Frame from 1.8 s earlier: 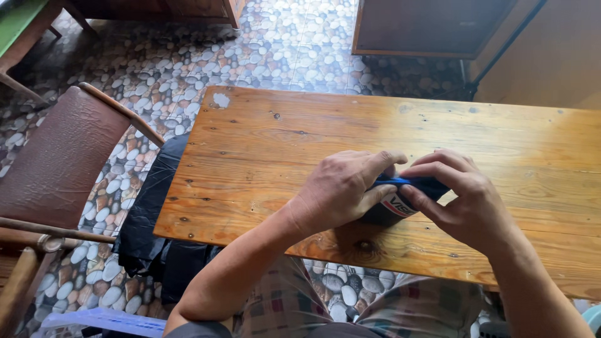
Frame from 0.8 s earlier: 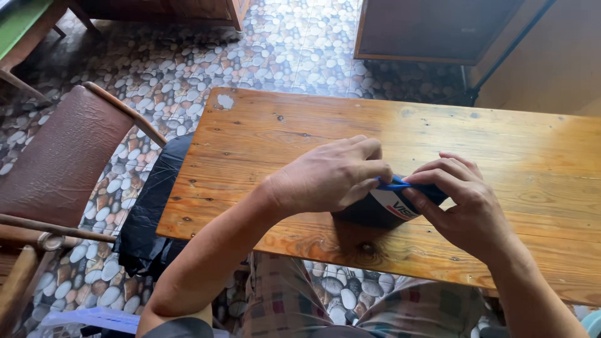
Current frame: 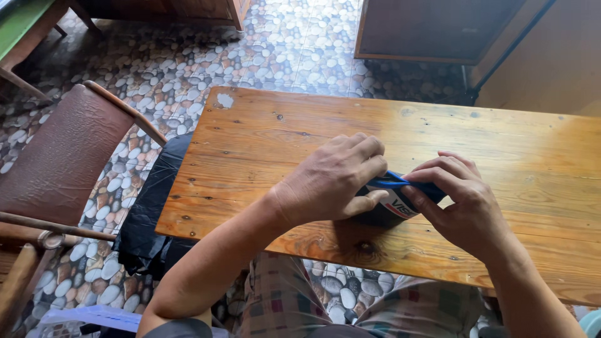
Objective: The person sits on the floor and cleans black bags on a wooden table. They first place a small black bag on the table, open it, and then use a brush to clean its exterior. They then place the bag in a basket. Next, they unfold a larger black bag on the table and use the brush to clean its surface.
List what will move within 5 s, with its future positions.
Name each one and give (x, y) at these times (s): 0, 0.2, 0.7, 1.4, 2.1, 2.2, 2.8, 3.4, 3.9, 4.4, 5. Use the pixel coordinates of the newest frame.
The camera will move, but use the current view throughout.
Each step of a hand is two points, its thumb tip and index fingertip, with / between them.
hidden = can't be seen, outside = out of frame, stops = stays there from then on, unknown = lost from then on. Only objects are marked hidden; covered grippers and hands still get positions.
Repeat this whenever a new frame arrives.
left hand: (391, 196)/(381, 173) (388, 196)/(379, 178) (386, 192)/(377, 184) (382, 184)/(376, 183) (383, 187)/(392, 162) (382, 190)/(389, 164) (352, 171)/(366, 163) (351, 174)/(359, 173) (359, 170)/(368, 173) (396, 172)/(399, 175) (386, 168)/(399, 169)
right hand: (407, 190)/(407, 183) (407, 190)/(406, 182) (393, 193)/(394, 176) (389, 194)/(390, 175) (390, 193)/(387, 180) (390, 190)/(388, 182) (389, 187)/(388, 178) (388, 188)/(387, 180) (389, 189)/(389, 178) (396, 187)/(399, 162) (421, 195)/(427, 187)

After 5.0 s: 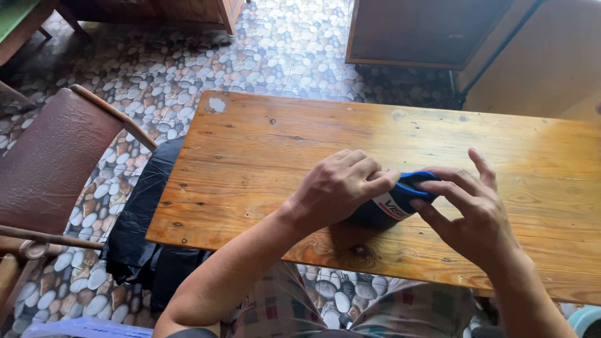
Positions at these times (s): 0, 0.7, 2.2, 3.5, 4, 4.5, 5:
small black VISION pouch with blue zipper: (385, 204) (385, 205) (393, 204) (402, 173) (404, 176) (397, 176) (396, 176)
feather duster with orange handle: hidden outside outside outside outside (591, 175) (479, 176)
left hand: (380, 173)/(393, 174) (388, 177)/(398, 179) (419, 174)/(429, 181) (402, 176)/(389, 144) (385, 168)/(372, 132) (375, 160)/(348, 142) (359, 156)/(346, 143)
right hand: (414, 199)/(420, 191) (417, 209)/(424, 193) (419, 202)/(447, 157) (419, 166)/(431, 148) (464, 172)/(478, 151) (589, 225)/(588, 229) (498, 273)/(498, 230)

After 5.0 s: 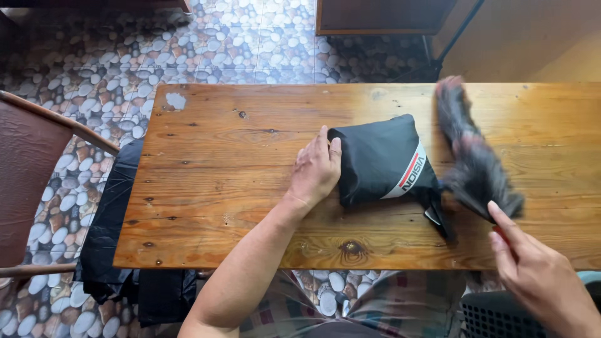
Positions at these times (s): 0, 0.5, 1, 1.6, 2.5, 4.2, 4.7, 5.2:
small black VISION pouch with blue zipper: (379, 160) (381, 160) (389, 156) (387, 177) (363, 144) (352, 142) (370, 149) (551, 223)
feather duster with orange handle: (477, 169) (452, 107) (455, 75) (476, 177) (438, 147) (578, 137) outside outside
left hand: (339, 142)/(324, 128) (364, 151)/(322, 124) (368, 160)/(360, 130) (334, 190)/(359, 180) (351, 143)/(342, 129) (312, 122)/(320, 124) (328, 130)/(339, 128) (490, 196)/(501, 199)
right hand: (489, 249)/(486, 206) (461, 170)/(469, 167) (447, 156)/(447, 147) (494, 257)/(491, 213) (491, 280)/(498, 230) (593, 181)/outside (552, 170)/(573, 153) outside/(582, 242)

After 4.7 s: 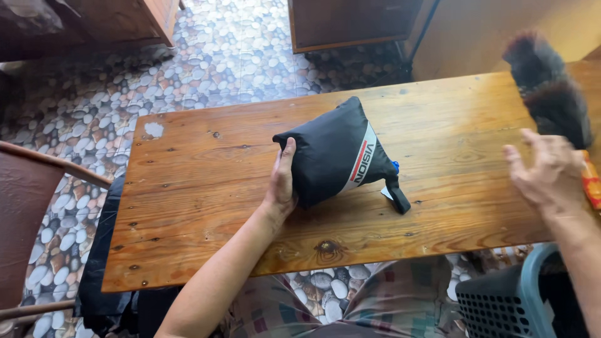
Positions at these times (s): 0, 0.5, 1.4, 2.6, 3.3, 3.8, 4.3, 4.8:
small black VISION pouch with blue zipper: (332, 152) (502, 200) outside outside outside outside outside outside
left hand: (290, 139)/(303, 136) (439, 181)/(454, 183) outside outside outside outside outside (548, 299)/(552, 285)
right hand: (509, 152)/(524, 133) (564, 213)/(538, 215) outside outside outside outside outside unknown

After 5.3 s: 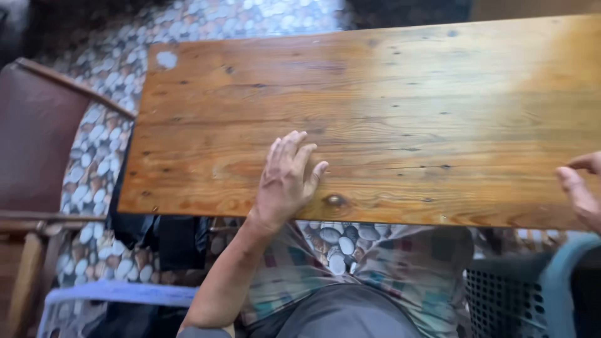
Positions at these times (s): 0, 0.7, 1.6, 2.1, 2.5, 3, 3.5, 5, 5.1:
large folded black bag: (120, 192) (120, 192) (120, 192) (113, 174) (110, 174) (54, 171) outside (326, 73) (326, 73)
left hand: (325, 166)/(314, 147) (189, 172)/(191, 163) (160, 197)/(176, 190) (154, 197)/(174, 192) (148, 197)/(169, 192) (113, 183)/(123, 180) (15, 161)/(24, 160) (170, 122)/(162, 121) (184, 109)/(176, 103)
right hand: (564, 168)/(570, 170) (228, 189)/(226, 182) (159, 187)/(151, 176) (152, 184)/(147, 175) (159, 183)/(152, 173) (162, 180)/(153, 170) (79, 151)/(106, 166) (589, 106)/outside (540, 93)/(584, 63)

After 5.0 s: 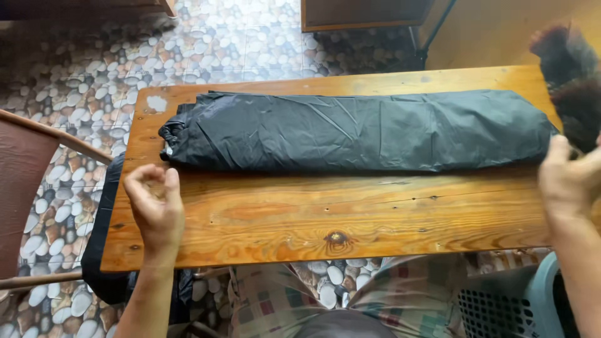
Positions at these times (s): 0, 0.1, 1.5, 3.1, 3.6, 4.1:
feather duster with orange handle: (575, 94) (575, 94) (547, 225) hidden hidden hidden
large folded black bag: (359, 131) (359, 131) (359, 131) (359, 131) (359, 131) (393, 132)
left hand: (177, 169)/(167, 168) (193, 156)/(185, 150) (216, 135)/(205, 124) (214, 142)/(199, 128) (254, 131)/(248, 107) (262, 121)/(261, 98)
right hand: (553, 137)/(571, 141) (515, 128)/(548, 104) (533, 179)/(540, 182) unknown

